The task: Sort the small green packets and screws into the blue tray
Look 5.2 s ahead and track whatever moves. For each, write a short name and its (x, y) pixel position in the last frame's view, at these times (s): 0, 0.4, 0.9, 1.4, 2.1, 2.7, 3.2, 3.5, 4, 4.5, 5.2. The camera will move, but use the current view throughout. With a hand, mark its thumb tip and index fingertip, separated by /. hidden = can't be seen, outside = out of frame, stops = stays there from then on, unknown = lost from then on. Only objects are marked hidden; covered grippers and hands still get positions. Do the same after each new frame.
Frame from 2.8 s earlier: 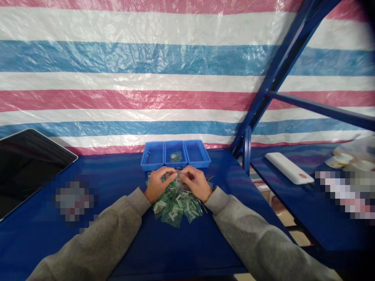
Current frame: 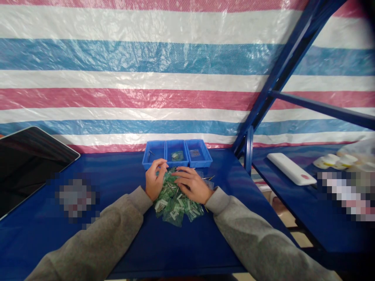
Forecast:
small green packet: (174, 173) (174, 173) (178, 169) (179, 165) (180, 169) (181, 168) (179, 170) (178, 169) (178, 168) stops
left hand: (165, 166)/(167, 163) (166, 166)/(167, 163) (174, 172)/(176, 169) (176, 172)/(175, 169) (176, 174)/(175, 174) (177, 174)/(175, 177) (177, 175)/(176, 176) (175, 173)/(176, 175) (175, 173)/(175, 176) (178, 176)/(177, 174) (180, 177)/(178, 176)
right hand: (180, 185)/(173, 185) (180, 186)/(172, 184) (187, 173)/(180, 167) (192, 168)/(187, 164) (183, 173)/(182, 175) (184, 172)/(185, 176) (182, 175)/(182, 176) (180, 176)/(180, 176) (181, 175)/(180, 176) (183, 173)/(186, 177) (182, 173)/(182, 175)

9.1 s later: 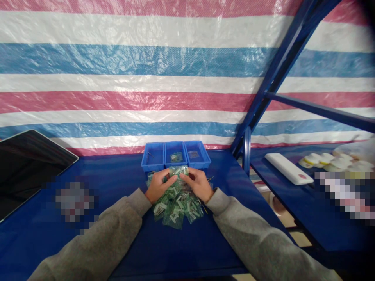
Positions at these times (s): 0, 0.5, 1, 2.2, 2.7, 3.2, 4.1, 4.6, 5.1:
small green packet: (178, 172) (176, 172) (177, 172) (176, 171) (182, 156) stops
left hand: (176, 178)/(176, 180) (175, 175)/(174, 182) (176, 178)/(176, 181) (174, 176)/(172, 167) (164, 168)/(163, 162) (166, 169)/(166, 165) (167, 169)/(169, 167) (168, 170)/(170, 169) (168, 170)/(171, 170)
right hand: (181, 176)/(182, 180) (180, 177)/(185, 183) (181, 177)/(181, 179) (184, 172)/(183, 177) (186, 168)/(182, 165) (188, 169)/(186, 160) (192, 170)/(188, 169) (191, 174)/(189, 173) (190, 171)/(189, 174)

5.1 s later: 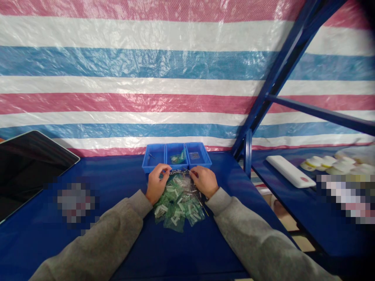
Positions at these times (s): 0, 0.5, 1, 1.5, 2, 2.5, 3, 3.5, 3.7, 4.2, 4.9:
long metal screw: (187, 172) (180, 175) (179, 174) (179, 174) (179, 175) (180, 175) (182, 172) (182, 173) (178, 174) stops
left hand: (170, 171)/(172, 171) (177, 176)/(179, 175) (176, 176)/(176, 179) (175, 177)/(177, 180) (176, 177)/(177, 177) (175, 176)/(177, 176) (173, 175)/(174, 175) (176, 176)/(179, 176) (176, 176)/(175, 175) (176, 176)/(176, 173) (174, 175)/(173, 176)
right hand: (192, 172)/(191, 175) (184, 176)/(183, 179) (185, 175)/(183, 178) (186, 176)/(182, 177) (183, 177)/(183, 185) (185, 177)/(181, 180) (187, 176)/(185, 182) (188, 174)/(185, 178) (184, 178)/(180, 178) stops

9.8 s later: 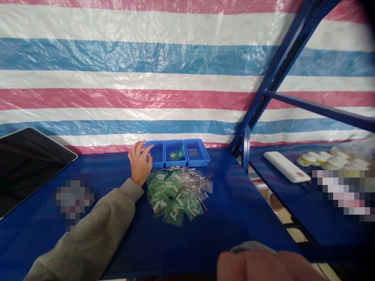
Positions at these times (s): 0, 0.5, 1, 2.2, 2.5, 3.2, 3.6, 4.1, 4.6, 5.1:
small green packet: (170, 180) (172, 181) (173, 178) (175, 167) (177, 167) (178, 168) stops
left hand: (153, 154)/(156, 147) (175, 189)/(176, 181) (171, 184)/(177, 180) (173, 170)/(172, 169) (173, 171)/(171, 166) (174, 171)/(174, 173) stops

